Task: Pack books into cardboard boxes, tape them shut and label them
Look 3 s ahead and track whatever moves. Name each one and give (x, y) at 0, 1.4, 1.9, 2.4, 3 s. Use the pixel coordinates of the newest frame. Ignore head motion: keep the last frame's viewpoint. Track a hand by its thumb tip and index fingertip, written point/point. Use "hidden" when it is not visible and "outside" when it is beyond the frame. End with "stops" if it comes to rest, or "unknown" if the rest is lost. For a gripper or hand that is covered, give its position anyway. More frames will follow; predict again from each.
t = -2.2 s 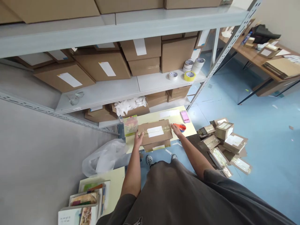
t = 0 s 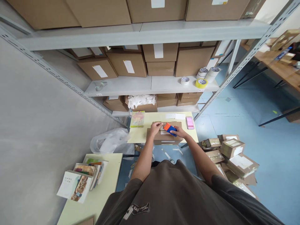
orange and blue tape dispenser: (170, 129) (172, 128) (166, 128) (166, 129) (188, 128)
left hand: (163, 123)/(163, 125) (153, 127)/(152, 131) unknown
right hand: (170, 131)/(172, 131) (170, 131)/(175, 130) (163, 131)/(167, 126) (163, 131)/(167, 127) (184, 131)/(189, 129)

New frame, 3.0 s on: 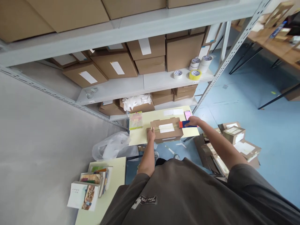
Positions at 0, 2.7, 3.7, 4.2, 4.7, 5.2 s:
brown cardboard box with white labels: (166, 130) (160, 124) (158, 119) (158, 119) (161, 122) (161, 119)
orange and blue tape dispenser: (187, 124) (189, 131) stops
left hand: (154, 127)/(153, 129) (153, 130)/(149, 127) (149, 132)/(143, 125) (153, 125)/(151, 119) (157, 133)/(151, 128) (154, 130)/(152, 131)
right hand: (184, 127)/(188, 124) (173, 127)/(174, 122) unknown

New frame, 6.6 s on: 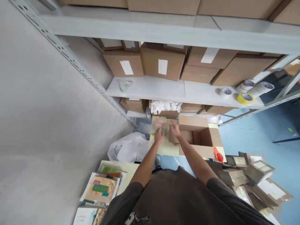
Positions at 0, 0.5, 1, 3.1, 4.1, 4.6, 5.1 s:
brown cardboard box with white labels: (195, 137) (195, 137) (195, 137) (196, 135) (195, 133) (193, 131) (192, 135)
green and pink book: (159, 126) (155, 125) (150, 125) (197, 135) (197, 135) hidden hidden

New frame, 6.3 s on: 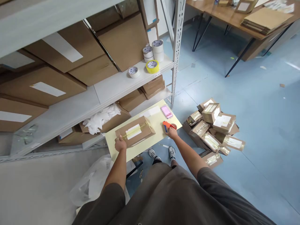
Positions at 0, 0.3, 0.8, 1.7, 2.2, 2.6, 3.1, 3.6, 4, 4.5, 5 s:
brown cardboard box with white labels: (135, 132) (136, 132) (136, 133) (132, 137) (132, 137) (132, 137) (132, 137) (132, 137) (136, 135) (139, 134) (120, 141)
orange and blue tape dispenser: (169, 127) (170, 123) (133, 129) (122, 142) (122, 142) (117, 140) (125, 135) (127, 135) (133, 132) (159, 119) (107, 143)
left hand: (120, 136)/(119, 139) (121, 135)/(120, 138) (121, 136)/(120, 138) (122, 133)/(128, 132) (126, 134)/(128, 133) (119, 134)/(122, 133) unknown
right hand: (166, 132)/(168, 130) (169, 129)/(171, 126) (138, 130)/(143, 129) (133, 138)/(138, 134) (133, 139)/(139, 135) (130, 135)/(138, 131) (135, 132)/(140, 128) (133, 133)/(140, 128) (135, 132)/(142, 127) (162, 118)/(170, 115) (122, 134)/(132, 132)

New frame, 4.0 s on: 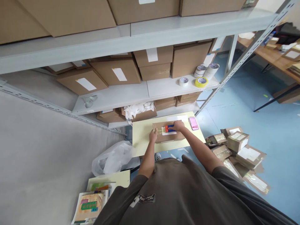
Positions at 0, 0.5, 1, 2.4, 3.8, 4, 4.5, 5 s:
brown cardboard box with white labels: (168, 132) (170, 132) (154, 132) (148, 133) (166, 133) (161, 132) (152, 135) (157, 133)
orange and blue tape dispenser: (172, 128) (199, 126) (165, 126) (159, 129) (191, 130) (174, 128) (153, 129) (180, 131)
left hand: (156, 128)/(156, 130) (157, 128)/(158, 130) (141, 129)/(141, 130) (134, 129)/(134, 130) (152, 131)/(154, 133) (146, 132)/(143, 132) (143, 129)/(145, 129) (147, 129)/(149, 130)
right hand: (167, 129)/(173, 127) (196, 126)/(203, 126) (161, 126)/(168, 128) (155, 129)/(162, 131) (187, 130)/(194, 132) (170, 128)/(178, 129) (151, 127)/(154, 123) (175, 132)/(182, 130)

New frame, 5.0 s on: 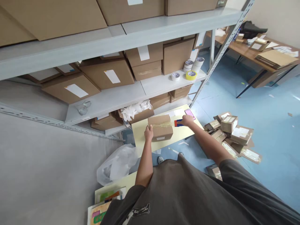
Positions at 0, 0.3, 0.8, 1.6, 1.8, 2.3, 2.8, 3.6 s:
orange and blue tape dispenser: (180, 123) (178, 128) (187, 124) stops
left hand: (150, 125)/(151, 126) (150, 125)/(151, 126) (149, 124)/(150, 126) (157, 134)/(155, 132) (155, 136)/(154, 135) (159, 119)/(157, 116) (172, 113)/(171, 109) (172, 110)/(172, 110)
right hand: (177, 123)/(183, 120) (176, 127)/(180, 127) (181, 124)/(180, 123) (168, 137)/(167, 131) (170, 138)/(168, 130) (179, 115)/(179, 107) (180, 113)/(179, 108) (182, 117)/(178, 113)

